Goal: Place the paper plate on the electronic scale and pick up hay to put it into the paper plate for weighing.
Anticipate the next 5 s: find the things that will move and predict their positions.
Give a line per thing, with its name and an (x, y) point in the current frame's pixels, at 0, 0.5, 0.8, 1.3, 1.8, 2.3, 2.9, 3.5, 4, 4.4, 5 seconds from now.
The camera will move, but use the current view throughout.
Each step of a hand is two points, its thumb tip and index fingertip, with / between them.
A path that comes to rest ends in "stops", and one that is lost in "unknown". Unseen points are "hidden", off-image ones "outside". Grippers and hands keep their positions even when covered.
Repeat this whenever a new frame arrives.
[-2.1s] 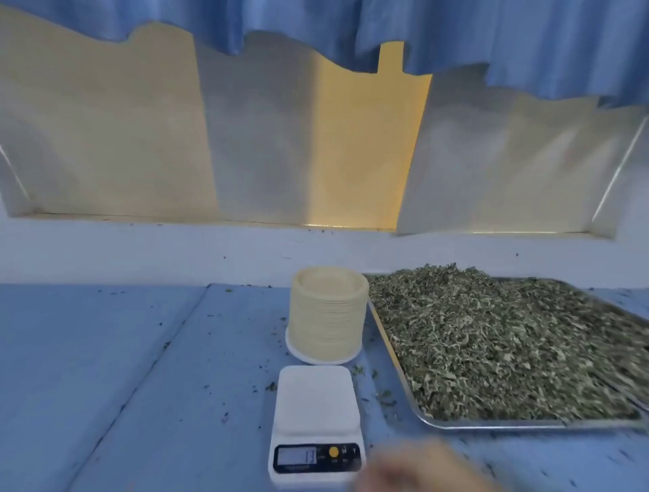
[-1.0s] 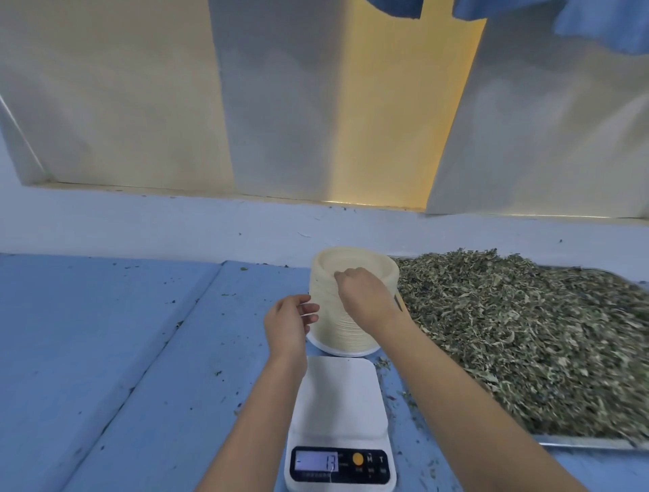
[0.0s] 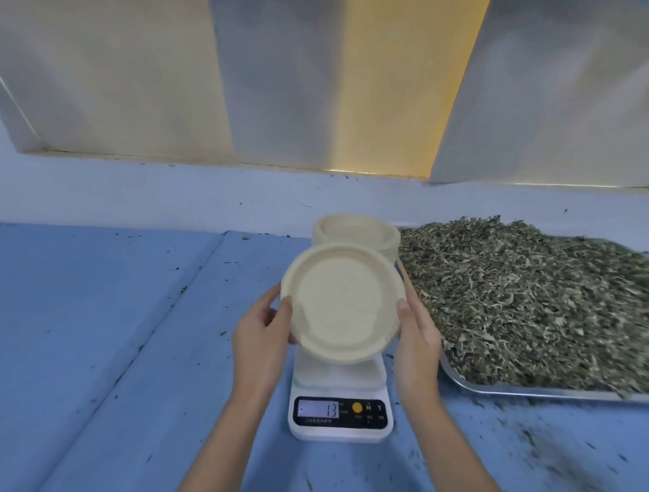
beige paper plate: (343, 302) (338, 343) (338, 348) stops
handful of dried green hay: hidden hidden hidden hidden hidden hidden (467, 333) (468, 321) (393, 289) (346, 314) (338, 328)
left hand: (283, 297)/(293, 287) (275, 327)/(289, 347) (274, 333)/(286, 358) (299, 311)/(320, 317) (414, 312)/(438, 330) (413, 323)/(437, 338) (446, 308)/(445, 303) (427, 299)/(435, 290) (316, 283)/(333, 270) (324, 276)/(326, 272) (325, 290)/(336, 297)
right hand: (400, 300)/(397, 277) (393, 334)/(379, 330) (395, 333)/(381, 346) (427, 319)/(421, 305) (449, 340)/(466, 324) (459, 343)/(452, 332) (482, 321)/(468, 325) (484, 306)/(462, 291) (405, 273)/(390, 262) (355, 298)/(342, 295) (336, 312)/(320, 308)

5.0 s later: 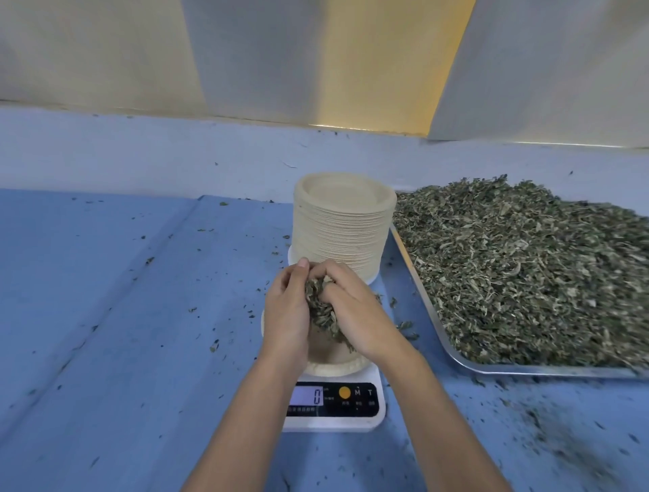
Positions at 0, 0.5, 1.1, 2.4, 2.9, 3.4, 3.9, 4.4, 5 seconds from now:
handful of dried green hay: (322, 304) (316, 306) (312, 312) (316, 318) (316, 320) (321, 320) (320, 321) (317, 327) (317, 327)
left hand: (307, 260)/(321, 268) (285, 261)/(290, 262) (272, 254)/(279, 254) (284, 255)/(290, 255) (301, 260)/(307, 259) (277, 255)/(283, 252) stops
right hand: (320, 285)/(300, 282) (339, 281)/(322, 275) (322, 293)/(318, 301) (304, 288)/(309, 253) (317, 285)/(310, 269) (343, 268)/(340, 256) (341, 260)/(333, 246) (340, 263)/(332, 251) (341, 259)/(333, 242)

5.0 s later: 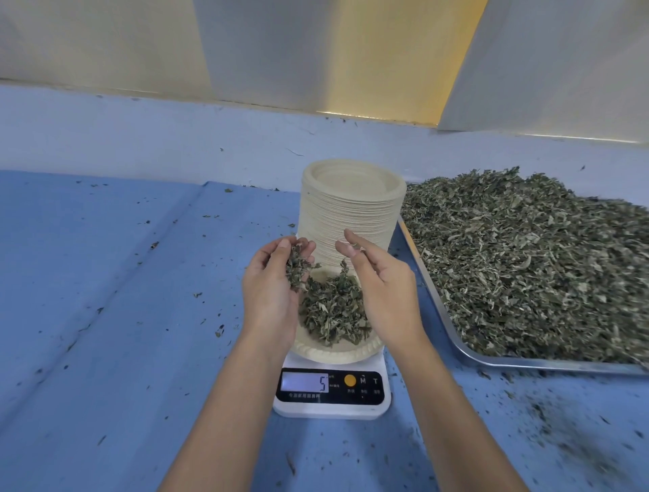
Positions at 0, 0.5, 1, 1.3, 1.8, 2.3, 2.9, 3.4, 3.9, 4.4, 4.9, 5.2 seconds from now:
left hand: (285, 240)/(293, 238) (290, 242)/(299, 238) (320, 246)/(337, 237) (304, 244)/(321, 238) (288, 238)/(309, 233) (308, 236)/(332, 233) (290, 240)/(306, 235) (285, 237)/(303, 234) (288, 239)/(306, 234) (289, 238)/(309, 233) (316, 236)/(329, 223) (308, 241)/(327, 228)
right hand: (350, 247)/(342, 229) (344, 255)/(335, 233) (316, 269)/(315, 254) (335, 261)/(337, 255) (352, 261)/(340, 252) (305, 281)/(305, 259) (340, 252)/(344, 246) (347, 250)/(342, 249) (340, 255)/(337, 250) (337, 262)/(330, 243) (310, 273)/(313, 253) (324, 263)/(321, 248)

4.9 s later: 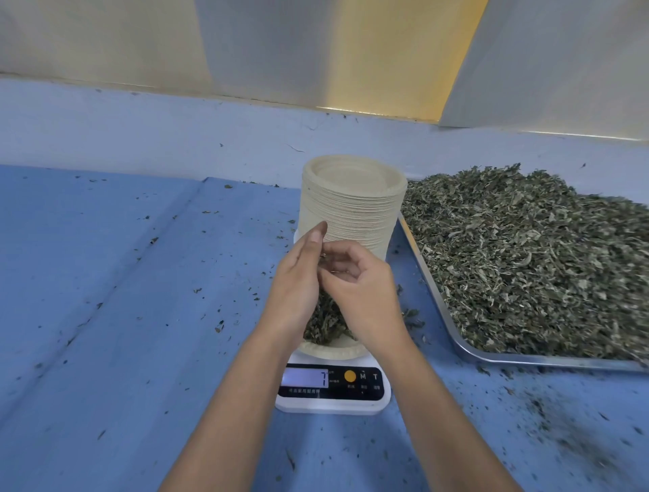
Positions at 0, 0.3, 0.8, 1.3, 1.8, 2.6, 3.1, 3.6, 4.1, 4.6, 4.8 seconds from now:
beige paper plate: (332, 314) (332, 314) (332, 314) (332, 314) (332, 314) (332, 314) (332, 314) (330, 311) (294, 290) (215, 238) (220, 232)
handful of dried green hay: (324, 318) (324, 318) (324, 318) (324, 318) (324, 318) (324, 318) (324, 318) (324, 318) (298, 284) (219, 233) (222, 228)
left hand: (317, 232)/(329, 219) (309, 237)/(327, 224) (308, 235)/(326, 224) (418, 215)/(430, 209) (486, 238)/(504, 249) (482, 268)/(486, 257) (308, 219)/(328, 212) (274, 267)/(278, 256) (243, 272)/(240, 257) (172, 243)/(157, 227) (184, 235)/(170, 224)
right hand: (310, 269)/(314, 249) (324, 259)/(322, 243) (334, 252)/(335, 238) (410, 246)/(409, 230) (495, 279)/(481, 262) (487, 266)/(479, 254) (397, 268)/(388, 252) (384, 276)/(373, 258) (348, 260)/(337, 244) (251, 249)/(248, 249) (244, 250)/(238, 252)

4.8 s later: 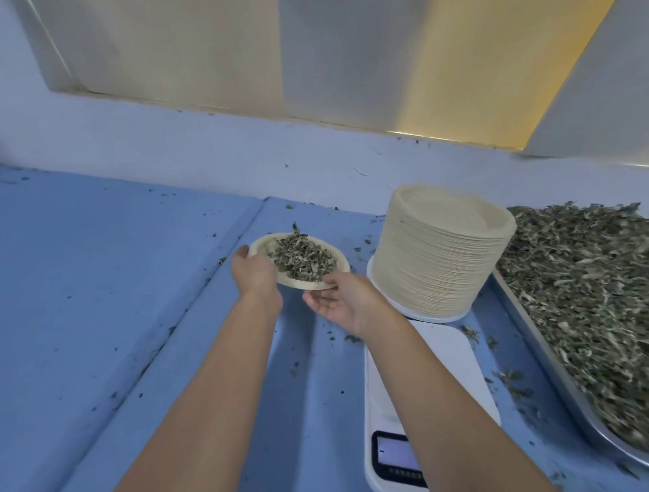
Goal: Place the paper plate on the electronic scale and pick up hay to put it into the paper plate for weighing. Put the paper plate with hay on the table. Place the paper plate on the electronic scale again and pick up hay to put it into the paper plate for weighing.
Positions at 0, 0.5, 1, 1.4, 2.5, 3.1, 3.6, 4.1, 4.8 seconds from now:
beige paper plate: (299, 261) (304, 232) (309, 208) stops
beige paper plate: (453, 212) (453, 212) (453, 212) (453, 212) (457, 206) (436, 199) (442, 333) (434, 369) (481, 411)
handful of dried green hay: (301, 257) (304, 228) (309, 204) stops
left hand: (259, 260)/(243, 247) (283, 243)/(275, 230) (296, 222)/(300, 216) (303, 229)/(304, 218) (373, 246)/(394, 232) (376, 224)/(389, 234) (340, 304)/(369, 297) (331, 332)/(358, 327) (431, 315)/(445, 331)
right hand: (321, 282)/(315, 284) (332, 245)/(327, 241) (316, 224)/(317, 222) (306, 231)/(304, 223) (456, 222)/(434, 222) (421, 272)/(412, 251) (549, 334)/(510, 303) (531, 353)/(498, 347) (589, 338)/(546, 332)

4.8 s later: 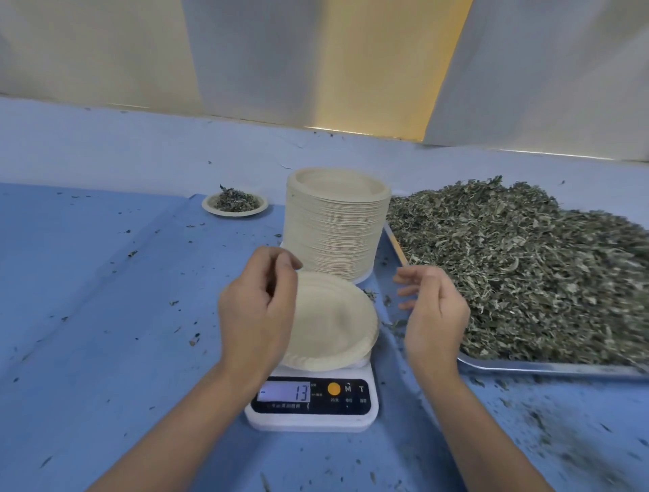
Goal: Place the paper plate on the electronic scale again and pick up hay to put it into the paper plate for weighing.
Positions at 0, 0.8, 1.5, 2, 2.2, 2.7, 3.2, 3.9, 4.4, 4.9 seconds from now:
handful of dried green hay: hidden hidden (475, 265) (344, 259) (319, 273) (311, 293) (324, 285) (323, 297) (321, 308) (318, 322)
left hand: (281, 256)/(298, 270) (395, 255)/(420, 268) (372, 245)/(401, 254) (261, 215)/(291, 216) (266, 206)/(297, 212) (274, 210)/(304, 214) (270, 212)/(299, 216) (267, 228)/(296, 222) (267, 229)/(294, 222) (278, 228)/(304, 225)
right hand: (429, 272)/(399, 272) (443, 300)/(427, 279) (499, 243)/(485, 247) (359, 232)/(363, 247) (329, 251)/(327, 261) (308, 270)/(295, 263) (339, 233)/(326, 227) (340, 258)/(323, 220) (318, 249)/(317, 236) (324, 236)/(322, 218)

